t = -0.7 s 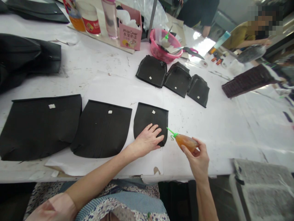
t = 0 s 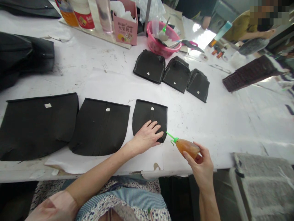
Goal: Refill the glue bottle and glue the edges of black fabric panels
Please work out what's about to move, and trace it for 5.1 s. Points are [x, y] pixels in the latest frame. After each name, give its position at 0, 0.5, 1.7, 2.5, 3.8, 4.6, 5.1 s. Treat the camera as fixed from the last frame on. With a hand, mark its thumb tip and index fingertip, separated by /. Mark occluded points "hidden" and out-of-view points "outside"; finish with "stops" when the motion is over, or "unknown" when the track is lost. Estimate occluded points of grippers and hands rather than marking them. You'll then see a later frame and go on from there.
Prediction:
amber glue bottle with green nozzle: [187, 148] [187, 152] [185, 157] [194, 157] [180, 158] [180, 161] [179, 163]
left hand: [159, 143]/[162, 133] [159, 140]/[162, 133] [158, 140]/[160, 136] [161, 136]/[160, 133] [162, 133]/[161, 130] [162, 133]/[161, 130] [157, 138]/[160, 131]
right hand: [184, 152]/[193, 143] [184, 156]/[193, 147] [183, 161]/[190, 150] [194, 159]/[198, 151] [176, 163]/[188, 155] [176, 165]/[187, 156] [175, 167]/[186, 157]

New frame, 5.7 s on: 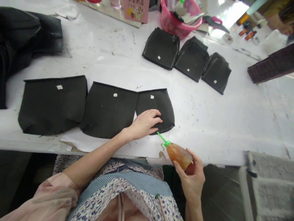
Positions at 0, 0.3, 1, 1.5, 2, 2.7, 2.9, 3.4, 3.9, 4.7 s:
amber glue bottle with green nozzle: [179, 157] [176, 156] [169, 153] [169, 156] [181, 155] [184, 150] [184, 148] [183, 146] [184, 149] [183, 149]
small black fabric panel: [155, 111] [155, 111] [155, 111] [155, 112] [156, 109] [159, 106] [159, 106] [158, 105] [159, 105] [159, 107]
left hand: [157, 128]/[161, 123] [154, 129]/[158, 123] [150, 126]/[151, 124] [150, 125]/[151, 124] [156, 124]/[155, 121] [168, 121]/[166, 115] [169, 121]/[167, 116] [168, 121]/[167, 115] [168, 120]/[167, 115] [163, 118]/[164, 113]
right hand: [174, 161]/[185, 150] [172, 161]/[184, 150] [165, 159]/[176, 147] [165, 162]/[175, 149] [178, 158]/[188, 149] [178, 155]/[193, 148] [177, 151]/[194, 147] [178, 150]/[194, 145] [177, 153]/[192, 147] [178, 152]/[192, 147]

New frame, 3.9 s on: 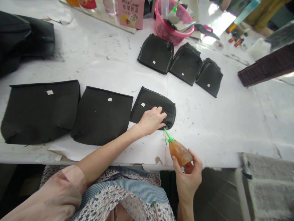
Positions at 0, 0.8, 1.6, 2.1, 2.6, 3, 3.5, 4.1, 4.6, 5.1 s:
amber glue bottle with green nozzle: [180, 153] [179, 153] [164, 152] [156, 150] [151, 150] [180, 150] [206, 159] [186, 148] [177, 133] [175, 129]
small black fabric panel: [154, 109] [154, 111] [153, 111] [154, 111] [154, 111] [154, 111] [183, 121] [198, 126] stops
medium black fabric panel: [103, 116] [103, 116] [103, 116] [103, 116] [103, 116] [103, 116] [103, 116] [99, 117] [131, 125] [131, 125]
left hand: [164, 124]/[162, 119] [158, 122]/[159, 116] [154, 121]/[154, 116] [141, 114]/[143, 112] [140, 115]/[142, 113] [140, 115]/[142, 112] [174, 122]/[175, 123] [132, 118]/[128, 105] [150, 127]/[151, 116] [142, 127]/[143, 113]
right hand: [173, 157]/[187, 150] [174, 157]/[188, 151] [159, 157]/[172, 147] [152, 156]/[164, 146] [147, 156]/[159, 144] [189, 150]/[180, 144] [220, 163]/[205, 149] [195, 149]/[190, 144] [178, 134]/[181, 131] [172, 131]/[184, 125]

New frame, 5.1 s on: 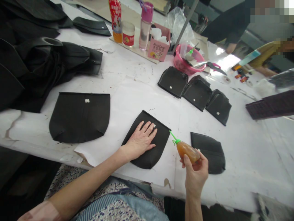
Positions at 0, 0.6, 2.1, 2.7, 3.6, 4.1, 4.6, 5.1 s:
amber glue bottle with green nozzle: [187, 152] [186, 156] [184, 180] [183, 186] [183, 182] [180, 192] [177, 198] [176, 195]
left hand: [154, 144]/[157, 130] [155, 144]/[156, 130] [153, 147]/[156, 133] [148, 165]/[154, 148] unknown
right hand: [185, 155]/[196, 150] [182, 159]/[194, 152] [180, 185]/[191, 173] [179, 192]/[190, 178] [180, 187]/[191, 175] [179, 196]/[188, 184] [175, 205]/[185, 190] [174, 200]/[183, 187]

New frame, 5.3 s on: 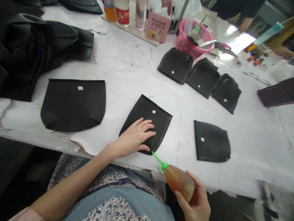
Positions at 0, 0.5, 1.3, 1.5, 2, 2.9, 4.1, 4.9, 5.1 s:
amber glue bottle with green nozzle: [179, 182] [181, 180] [180, 172] [181, 172] [181, 171] [175, 171] [168, 172] [164, 170] [165, 172]
medium black fabric panel: [146, 125] [146, 124] [146, 120] [146, 121] [146, 121] [145, 120] stops
left hand: [149, 149]/[155, 134] [149, 147]/[155, 133] [156, 138]/[155, 127] [155, 136]/[155, 125] [156, 135]/[157, 122] [154, 134]/[156, 123] [147, 130]/[151, 122] stops
right hand: [177, 186]/[186, 174] [180, 184]/[189, 173] [176, 178]/[189, 168] [174, 176]/[191, 169] [174, 175]/[192, 169] [170, 176]/[184, 167] [163, 178]/[176, 166] [159, 176]/[172, 163] [160, 179]/[173, 166]

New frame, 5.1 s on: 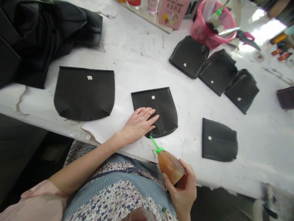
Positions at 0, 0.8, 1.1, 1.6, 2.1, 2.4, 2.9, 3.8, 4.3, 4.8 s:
amber glue bottle with green nozzle: [170, 166] [184, 165] [194, 165] [184, 164] [180, 162] [182, 162] [181, 161] [181, 164] stops
left hand: [154, 125]/[158, 116] [155, 125]/[159, 116] [160, 125]/[162, 114] [165, 123]/[165, 112] [164, 124]/[163, 113] [162, 125]/[160, 114] stops
right hand: [165, 172]/[179, 161] [185, 168]/[187, 159] [206, 170]/[196, 159] [180, 168]/[193, 161] [173, 166]/[191, 161] stops

